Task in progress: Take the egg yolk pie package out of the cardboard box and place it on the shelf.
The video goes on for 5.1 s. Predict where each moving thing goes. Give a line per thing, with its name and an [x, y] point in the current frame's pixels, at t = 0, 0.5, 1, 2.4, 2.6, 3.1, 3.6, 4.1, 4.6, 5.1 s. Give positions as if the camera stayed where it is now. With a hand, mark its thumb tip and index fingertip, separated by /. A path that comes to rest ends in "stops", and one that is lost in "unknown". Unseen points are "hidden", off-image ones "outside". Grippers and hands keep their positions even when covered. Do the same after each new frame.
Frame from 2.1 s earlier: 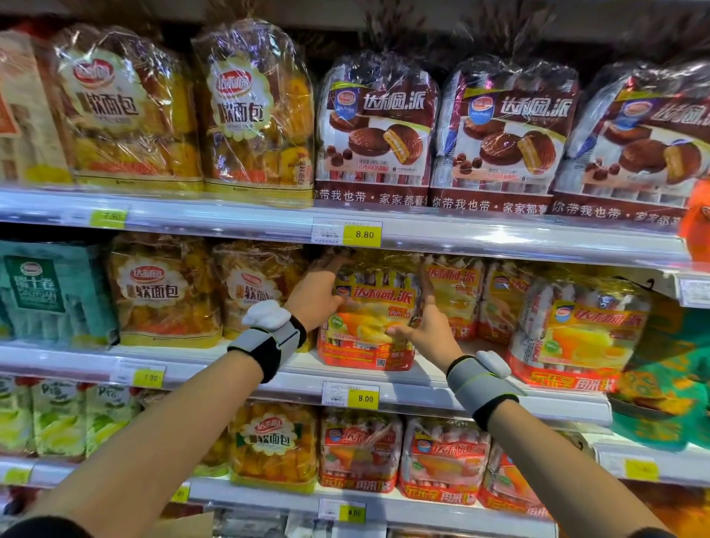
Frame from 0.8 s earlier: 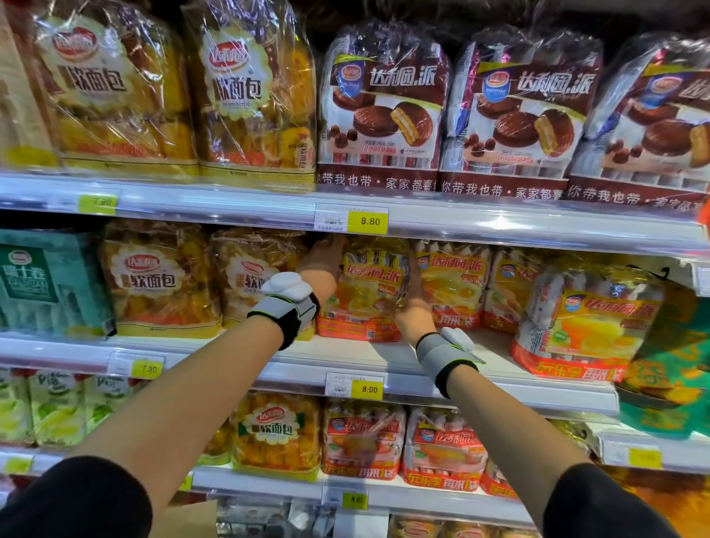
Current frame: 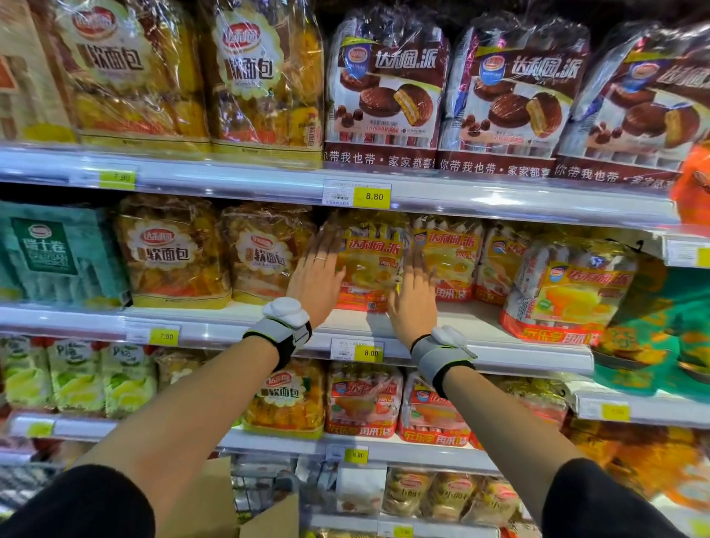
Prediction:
left hand: [343, 271]/[334, 237] [297, 343]/[292, 308] [208, 429]/[199, 390] outside outside outside outside outside outside outside/[92, 526]
right hand: [393, 288]/[411, 252] [370, 350]/[381, 318] [317, 427]/[326, 391] outside outside outside outside outside outside [163, 536]/[184, 511]

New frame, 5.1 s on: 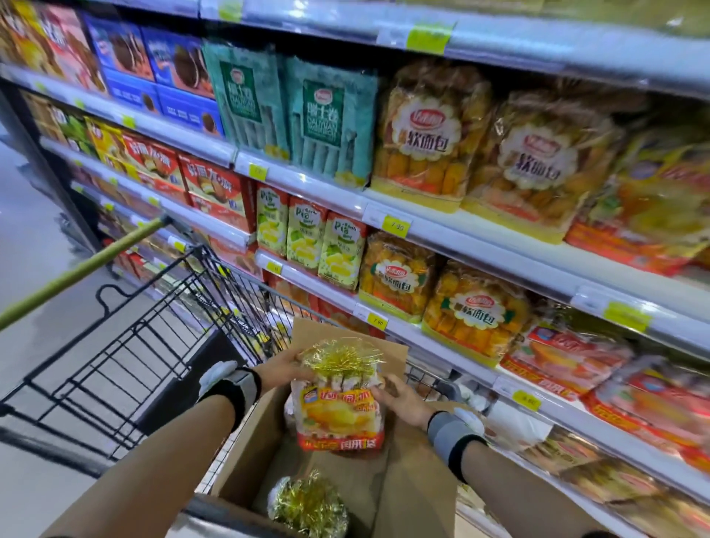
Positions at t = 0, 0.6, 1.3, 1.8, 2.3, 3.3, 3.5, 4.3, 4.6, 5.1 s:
yellow egg yolk pie package: [339, 399] [390, 362] [513, 326] [652, 304] outside outside outside outside outside outside
left hand: [320, 382]/[320, 355] [376, 333]/[368, 299] [505, 268]/[485, 237] [670, 244]/[649, 223] outside outside outside outside outside outside
right hand: [369, 388]/[377, 375] [433, 345]/[435, 334] [597, 317]/[590, 325] outside outside outside outside outside outside outside

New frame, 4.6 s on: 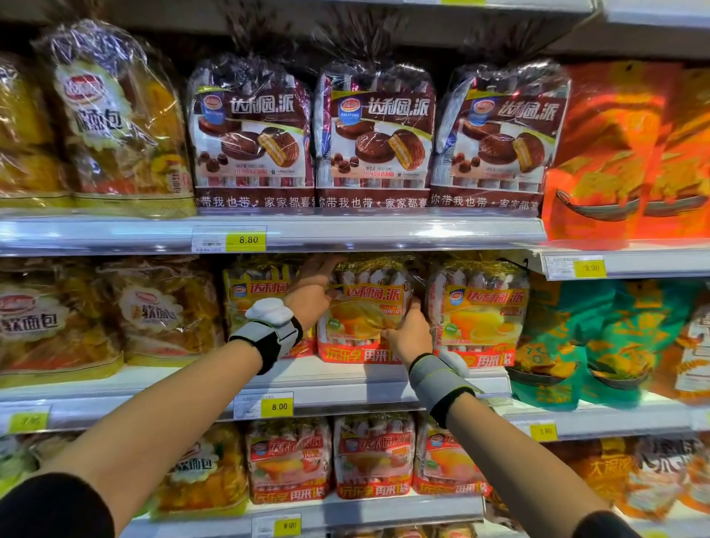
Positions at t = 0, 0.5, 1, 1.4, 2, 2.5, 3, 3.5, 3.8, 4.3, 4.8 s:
left hand: [335, 287]/[330, 269] [344, 286]/[339, 249] [327, 305]/[321, 301] [334, 305]/[326, 278] [275, 407]/[263, 367] [164, 511]/[159, 460] outside outside outside outside outside
right hand: [382, 330]/[405, 303] [386, 323]/[403, 306] [381, 329]/[401, 317] [377, 335]/[395, 300] [352, 397]/[364, 361] [274, 487]/[285, 441] outside/[175, 523] outside outside outside outside

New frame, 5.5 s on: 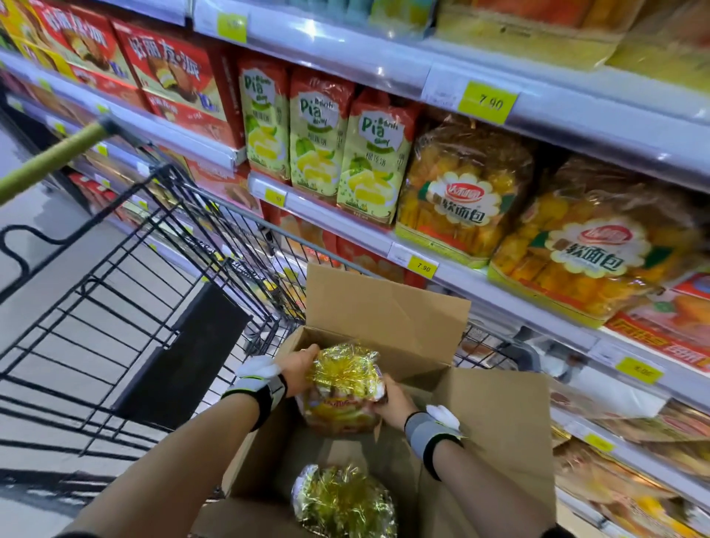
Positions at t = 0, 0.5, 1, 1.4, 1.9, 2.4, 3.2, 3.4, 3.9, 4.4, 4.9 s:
yellow egg yolk pie package: [342, 388] [354, 387] [378, 362] [409, 328] [509, 284] [706, 263] outside outside outside outside outside
left hand: [311, 380]/[313, 353] [324, 384]/[326, 339] [344, 368]/[358, 310] [369, 313]/[393, 270] [588, 231]/[535, 151] outside unknown
right hand: [367, 405]/[374, 378] [383, 423]/[399, 385] [425, 410]/[435, 375] [484, 384]/[488, 337] outside/[681, 289] outside unknown

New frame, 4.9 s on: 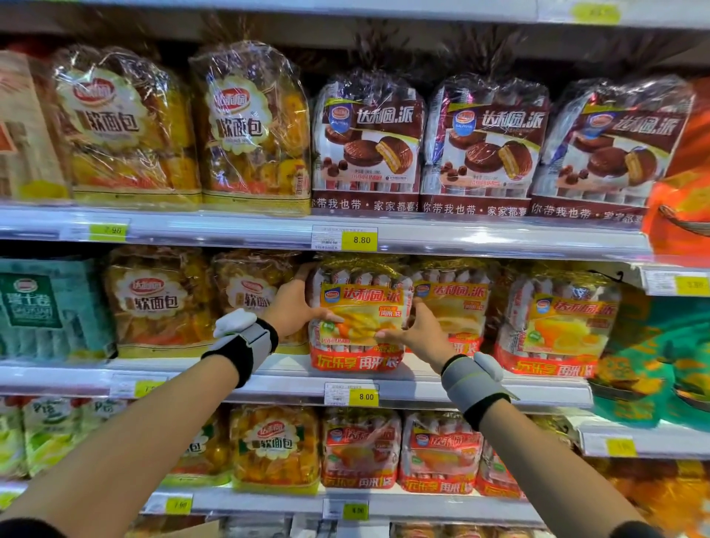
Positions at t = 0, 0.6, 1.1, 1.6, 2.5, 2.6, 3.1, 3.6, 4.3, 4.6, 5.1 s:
left hand: [339, 318]/[319, 264] [333, 323]/[308, 291] [327, 318]/[297, 284] [297, 376]/[285, 324] outside/[139, 496] outside/[108, 527] outside outside outside outside outside
right hand: [374, 334]/[394, 308] [367, 337]/[390, 308] [367, 336]/[390, 312] [381, 368]/[398, 324] [265, 537]/[278, 488] outside/[255, 509] outside outside outside outside outside

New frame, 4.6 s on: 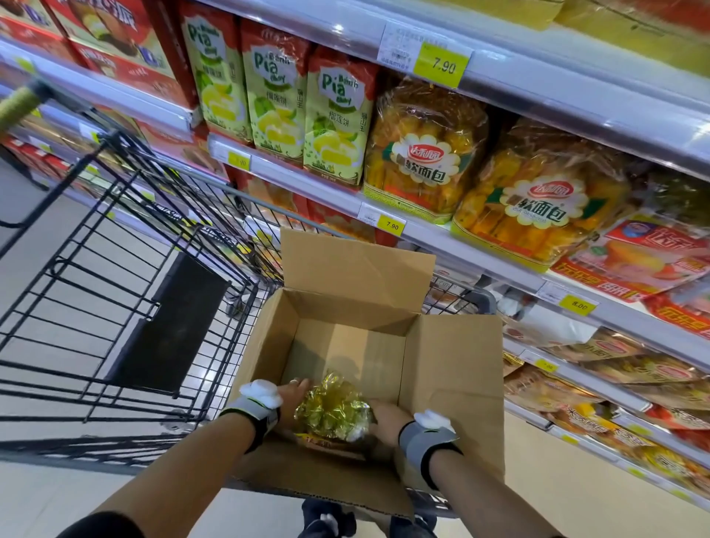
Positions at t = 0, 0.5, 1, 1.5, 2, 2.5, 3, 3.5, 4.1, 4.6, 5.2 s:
yellow egg yolk pie package: [334, 414] [333, 405] [331, 391] [340, 364] [353, 331] [398, 284] [513, 260] outside outside outside outside
left hand: [306, 429]/[306, 376] [303, 416]/[302, 372] [300, 399]/[296, 358] [309, 361]/[300, 324] [319, 310]/[306, 275] [353, 250]/[342, 203] [473, 173]/[453, 102] outside outside outside outside
right hand: [367, 423]/[361, 402] [354, 426]/[353, 405] [357, 412]/[359, 384] [363, 388]/[369, 362] [387, 340]/[393, 316] [443, 285]/[450, 266] [582, 249]/[588, 205] outside outside outside outside

